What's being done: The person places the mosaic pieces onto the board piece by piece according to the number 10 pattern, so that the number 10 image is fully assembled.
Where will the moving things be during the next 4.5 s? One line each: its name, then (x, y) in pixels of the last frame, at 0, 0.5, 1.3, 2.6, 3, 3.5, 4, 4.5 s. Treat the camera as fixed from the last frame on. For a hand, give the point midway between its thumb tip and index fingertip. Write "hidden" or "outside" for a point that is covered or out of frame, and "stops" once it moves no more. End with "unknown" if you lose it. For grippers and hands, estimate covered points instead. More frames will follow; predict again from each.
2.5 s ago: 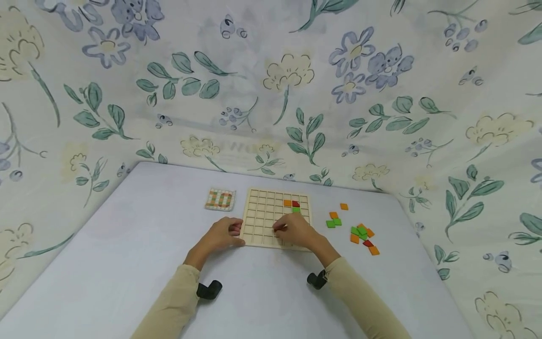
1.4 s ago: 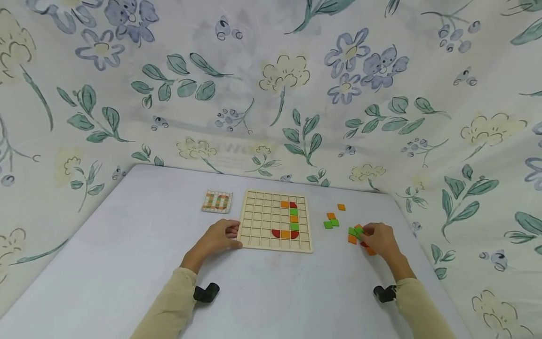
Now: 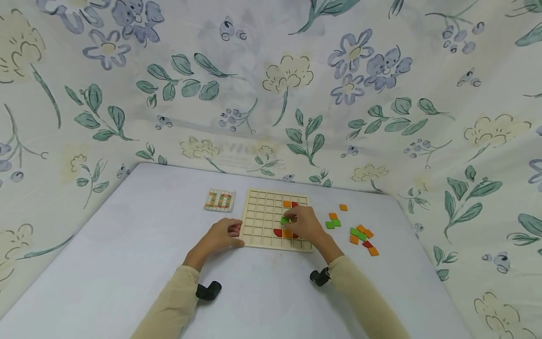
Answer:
orange square tile: (362, 229) (362, 229) (362, 229) hidden (363, 226) (360, 221) (314, 213) (282, 214)
right hand: (270, 219) (263, 223) (262, 221) (344, 219) (344, 224) (340, 222) (295, 211) (263, 213)

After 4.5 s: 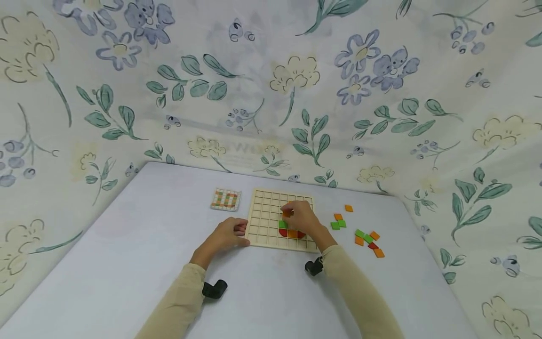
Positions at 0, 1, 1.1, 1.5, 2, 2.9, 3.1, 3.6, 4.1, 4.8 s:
green square tile: (342, 224) (342, 224) (342, 224) (342, 224) (342, 224) (339, 223) (338, 223) (337, 222) (336, 219) (324, 211)
right hand: (268, 213) (267, 213) (266, 214) (275, 210) (328, 216) (325, 219) (325, 220) (324, 219) (321, 218) (309, 211)

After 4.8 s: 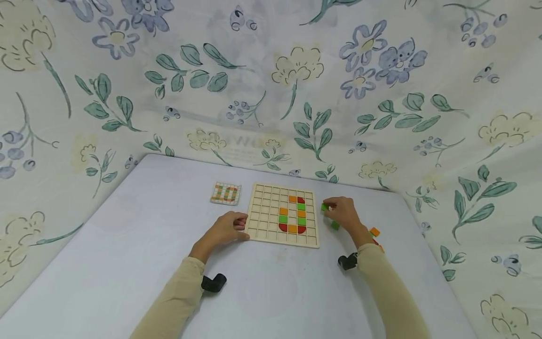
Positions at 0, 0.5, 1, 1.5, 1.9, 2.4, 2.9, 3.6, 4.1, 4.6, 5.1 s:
green square tile: (324, 207) (289, 203) (284, 204) stops
right hand: (309, 206) (274, 202) (269, 202) (268, 203) (286, 202) (334, 221) (354, 238) (353, 240) (353, 239) stops

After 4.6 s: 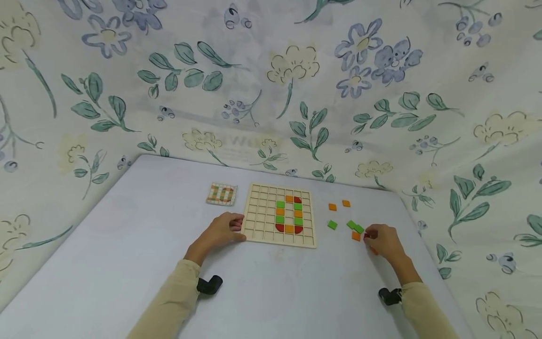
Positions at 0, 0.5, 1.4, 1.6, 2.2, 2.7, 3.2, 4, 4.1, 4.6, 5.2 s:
red quarter-circle tile: (368, 235) (367, 236) (338, 218) (318, 210) (283, 196) stops
right hand: (350, 235) (349, 235) (320, 219) (300, 211) (265, 196) (263, 198) (264, 197) (327, 196) (329, 199) (327, 201) (325, 202)

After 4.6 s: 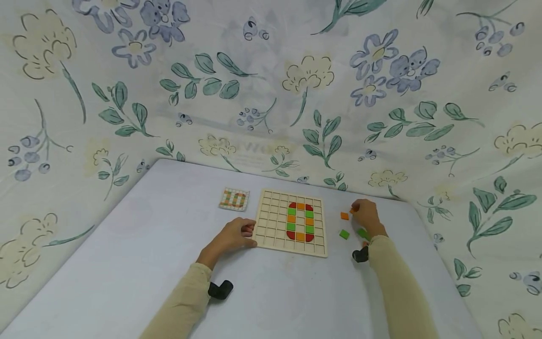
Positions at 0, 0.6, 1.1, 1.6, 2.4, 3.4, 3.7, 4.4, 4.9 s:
orange square tile: (355, 210) (353, 210) (321, 199) (279, 196) (267, 200) stops
green square tile: (362, 232) (362, 232) (362, 232) (362, 232) (362, 232) (362, 232) (362, 232) (362, 231) (353, 222)
right hand: (339, 209) (337, 209) (304, 198) (264, 195) (251, 199) (314, 205) (337, 216) (343, 229) (334, 222)

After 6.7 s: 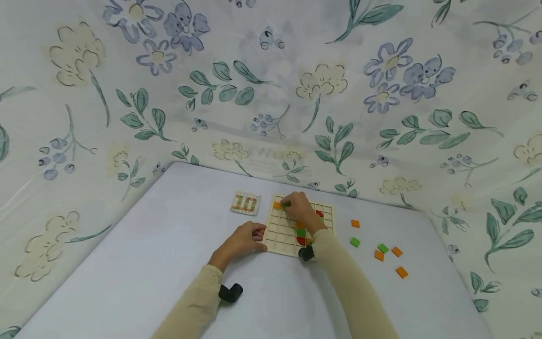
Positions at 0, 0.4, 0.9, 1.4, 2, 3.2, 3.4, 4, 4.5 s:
orange square tile: (355, 223) (355, 223) (355, 222) (355, 221) (350, 218) (285, 213) stops
right hand: (268, 205) (270, 204) (323, 206) (339, 219) (332, 215) (270, 209) (270, 210) (297, 206) (332, 226)

